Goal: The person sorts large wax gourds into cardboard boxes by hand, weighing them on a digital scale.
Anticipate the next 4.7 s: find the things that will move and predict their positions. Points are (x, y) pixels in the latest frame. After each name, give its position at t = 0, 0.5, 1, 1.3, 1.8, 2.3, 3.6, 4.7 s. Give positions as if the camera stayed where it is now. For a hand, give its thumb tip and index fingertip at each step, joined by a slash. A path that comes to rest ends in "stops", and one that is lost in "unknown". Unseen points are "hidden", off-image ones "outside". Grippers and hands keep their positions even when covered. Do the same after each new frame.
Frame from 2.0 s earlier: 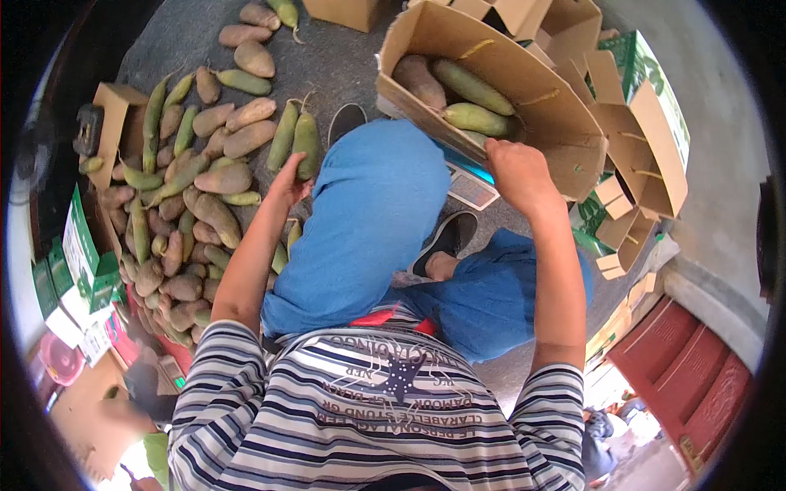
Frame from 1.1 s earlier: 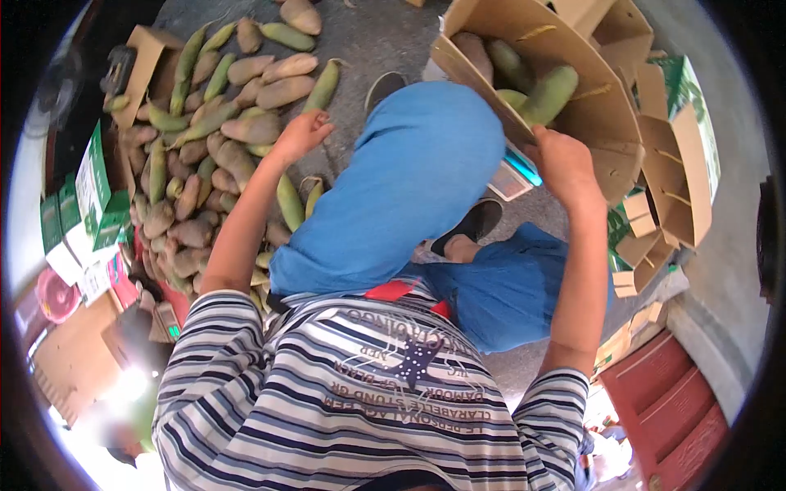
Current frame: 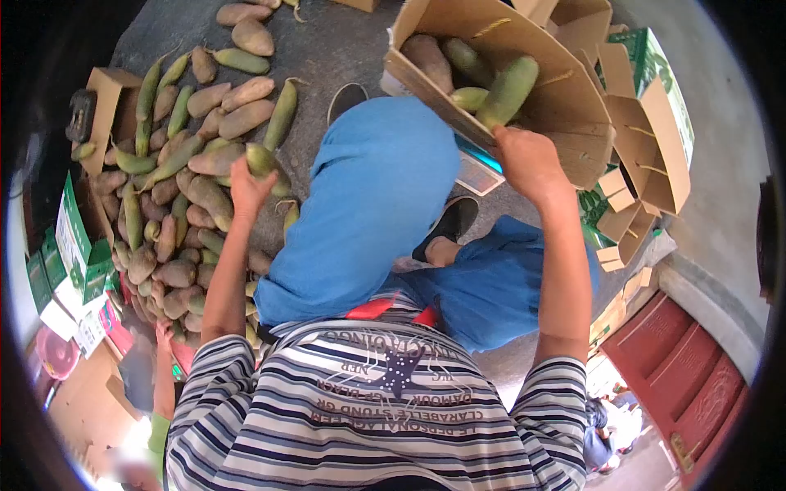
thick green gourd: (508, 92) (508, 92) (508, 92) (508, 92) (503, 111) (512, 92) hidden (504, 117)
yellow-green gourd: (267, 169) (443, 33) (443, 74) stops
left hand: (273, 173)/(253, 154) (432, 28)/outside (418, 113)/(423, 71) (443, 150)/(441, 104) (568, 108)/(570, 75) (500, 97)/(500, 68) (495, 7)/outside (286, 120)/(291, 127)
right hand: (499, 151)/(504, 142) (501, 149)/(502, 145) (485, 148)/(507, 146) (520, 124)/(536, 128) (523, 93)/(547, 93) (503, 82)/(533, 66) (366, 195)/(349, 125) (354, 206)/(325, 161)

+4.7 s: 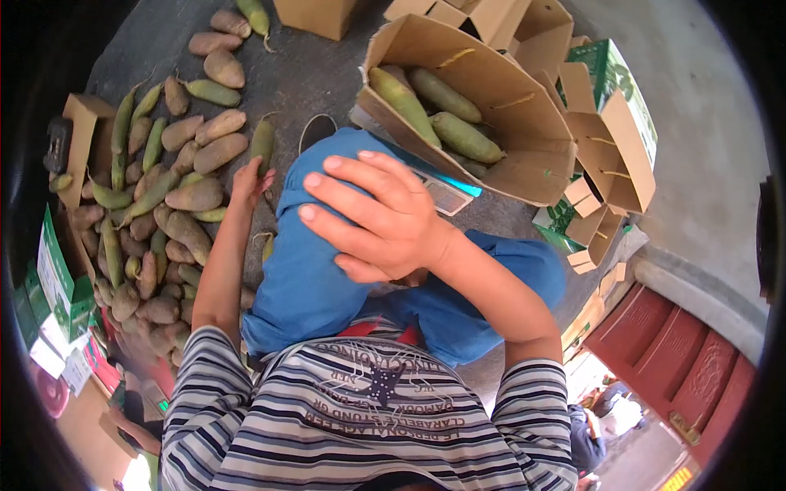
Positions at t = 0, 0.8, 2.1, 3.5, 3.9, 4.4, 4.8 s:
cardboard box with flaps tucked in: (467, 110) (467, 110) (467, 110) (497, 125) (488, 122) (572, 250) (496, 338)
dull green gourd: (262, 145) (471, 102) (471, 102) (471, 102) (471, 102) (471, 102) hidden
left hand: (260, 155)/(264, 161) (448, 142)/(438, 91) (459, 181)/(463, 160) (442, 164)/(443, 163) (453, 163)/(451, 162) (539, 261)/(535, 256) (545, 339)/(551, 337)
right hand: (342, 252)/(312, 213) (353, 255)/(331, 225) (377, 316)/(391, 307) (585, 116)/(576, 122) (507, 97)/(517, 91) (579, 251)/(583, 254) (508, 364)/(507, 368)

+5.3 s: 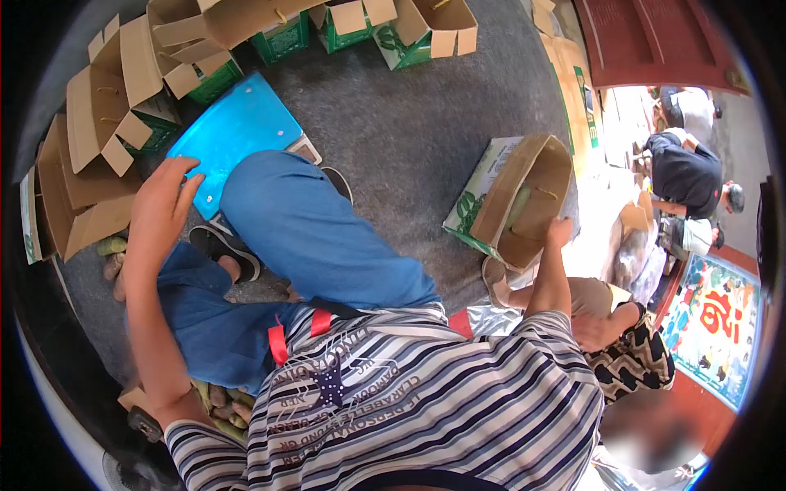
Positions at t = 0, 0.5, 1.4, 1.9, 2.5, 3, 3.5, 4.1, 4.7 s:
cardboard box with flaps tucked in: (510, 200) (488, 194) stops
cardboard box with open flaps: (264, 15) (264, 15) (155, 74) (163, 166) (158, 189) stops
green gourd with pale tip: hidden hidden hidden hidden hidden hidden (235, 337) (244, 342) (178, 345)
left hand: (198, 184)/(193, 168) (199, 198)/(186, 186) (225, 217)/(226, 205) (234, 204)/(234, 188) (161, 261)/(160, 250) (206, 339)/(194, 339) (218, 340)/(207, 337) (236, 345)/(226, 346) (178, 360)/(165, 358)
right hand: (558, 215)/(565, 218) outside/(353, 1) (183, 64)/(186, 51) (200, 178)/(189, 175) (189, 197)/(178, 192) stops

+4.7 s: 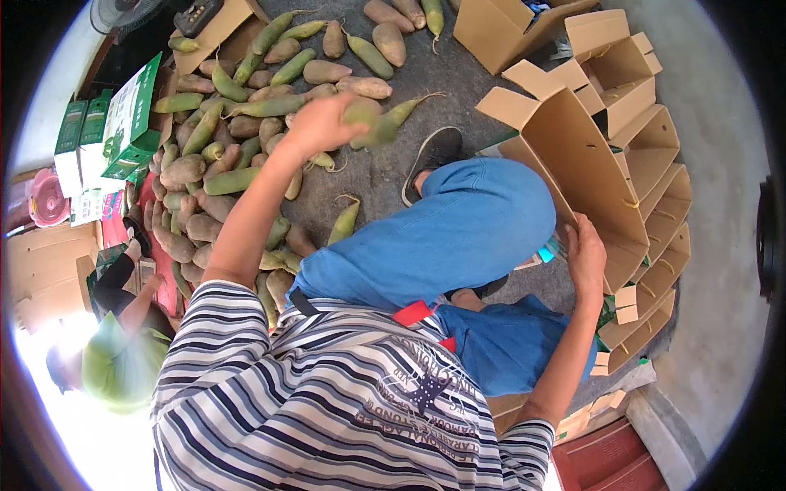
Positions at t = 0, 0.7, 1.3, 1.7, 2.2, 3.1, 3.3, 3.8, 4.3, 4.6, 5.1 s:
green gourd with pale tip: (368, 123) (574, 197) hidden hidden hidden hidden hidden hidden hidden hidden hidden
long green gourd: (236, 180) (236, 180) (239, 179) (241, 184) (317, 199) (535, 154) stops
plump pinkish-brown gourd: (311, 129) (311, 129) (311, 129) (311, 129) (311, 129) (311, 129) (318, 130) (327, 145) (349, 169) (409, 96) (561, 186)
left hand: (362, 130)/(357, 101) (608, 178)/(605, 153) (253, 188)/(251, 167) (258, 174)/(256, 167) (317, 213)/(317, 182) (428, 115)/(422, 93) (328, 115)/(321, 96) (322, 159)/(308, 140) (344, 162)/(338, 172) (395, 107)/(386, 105) (473, 92)/(462, 81)

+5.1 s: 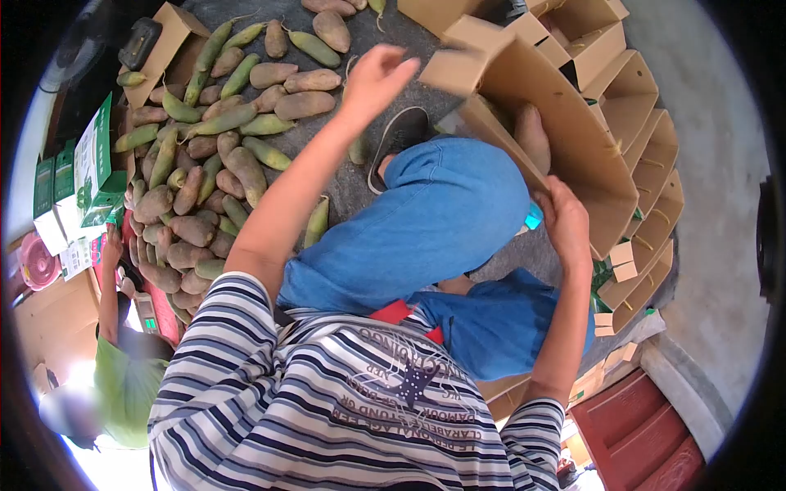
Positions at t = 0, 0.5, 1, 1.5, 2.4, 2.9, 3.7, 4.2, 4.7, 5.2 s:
green gourd with long root: (357, 137) (356, 116) (374, 90) (661, 202) hidden hidden hidden (553, 147) stops
large brownish-green gourd: (247, 174) (247, 174) (247, 174) (247, 174) (247, 174) (247, 174) (264, 174) (344, 133) (541, 106) (528, 124)
left hand: (414, 66)/(401, 56) (365, 148)/(347, 147) (357, 105)/(361, 114) (523, 127)/(548, 90) (317, 145)/(312, 131) (257, 175)/(236, 181) (275, 164)/(280, 173) (337, 130)/(345, 138) (519, 116)/(530, 60) (359, 181)/(354, 161)
right hand: (544, 193)/(545, 181) (524, 194)/(530, 166) (521, 228)/(513, 222) (588, 488)/outside (527, 479)/outside (559, 207)/(568, 190) (551, 202)/(555, 188) stops

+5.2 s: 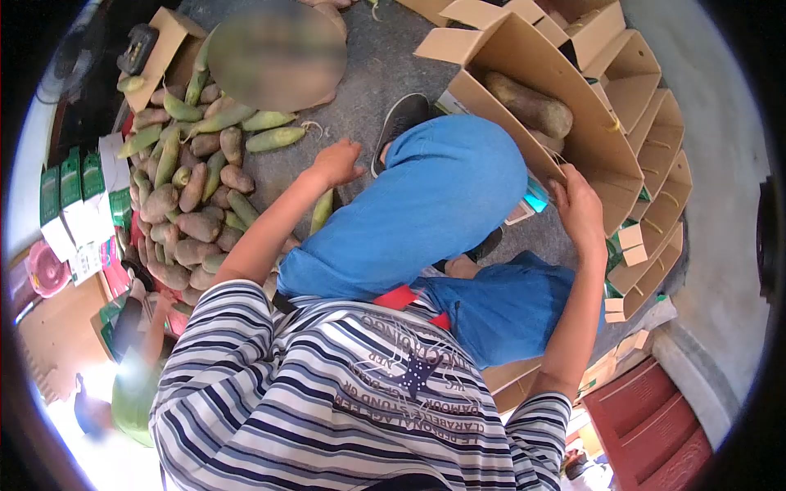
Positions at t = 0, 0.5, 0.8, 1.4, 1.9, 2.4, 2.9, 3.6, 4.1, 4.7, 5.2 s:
cardboard box with flaps tucked in: (516, 383) (516, 383) (516, 383) (516, 383) (516, 383) (516, 383) (516, 383) (516, 383) (516, 383) (539, 366) (580, 403)
cardboard box with open flaps: (547, 110) (547, 110) (547, 110) (547, 110) (547, 110) (551, 130) (543, 125) (545, 130) (533, 114) (540, 119) (540, 117)
small green gourd with curly root: (275, 139) (275, 139) (271, 137) (281, 140) outside (620, 199) stops
left hand: (360, 169)/(355, 149) (306, 148)/(307, 137) (310, 146)/(313, 138) (273, 118)/(275, 126) outside (633, 119)/(638, 85) (646, 183)/(656, 164) (574, 176)/(590, 159) (564, 181)/(574, 163) (554, 177)/(560, 166) (551, 172)/(557, 162)
right hand: (555, 182)/(560, 172) (555, 180)/(561, 171) (554, 179)/(560, 170) (556, 185)/(565, 179) (555, 185)/(564, 177) (571, 182)/(580, 179) (597, 182)/(598, 185) (596, 193)/(595, 194) (647, 230)/(655, 222) (521, 361)/(528, 368) (567, 398)/(567, 402)

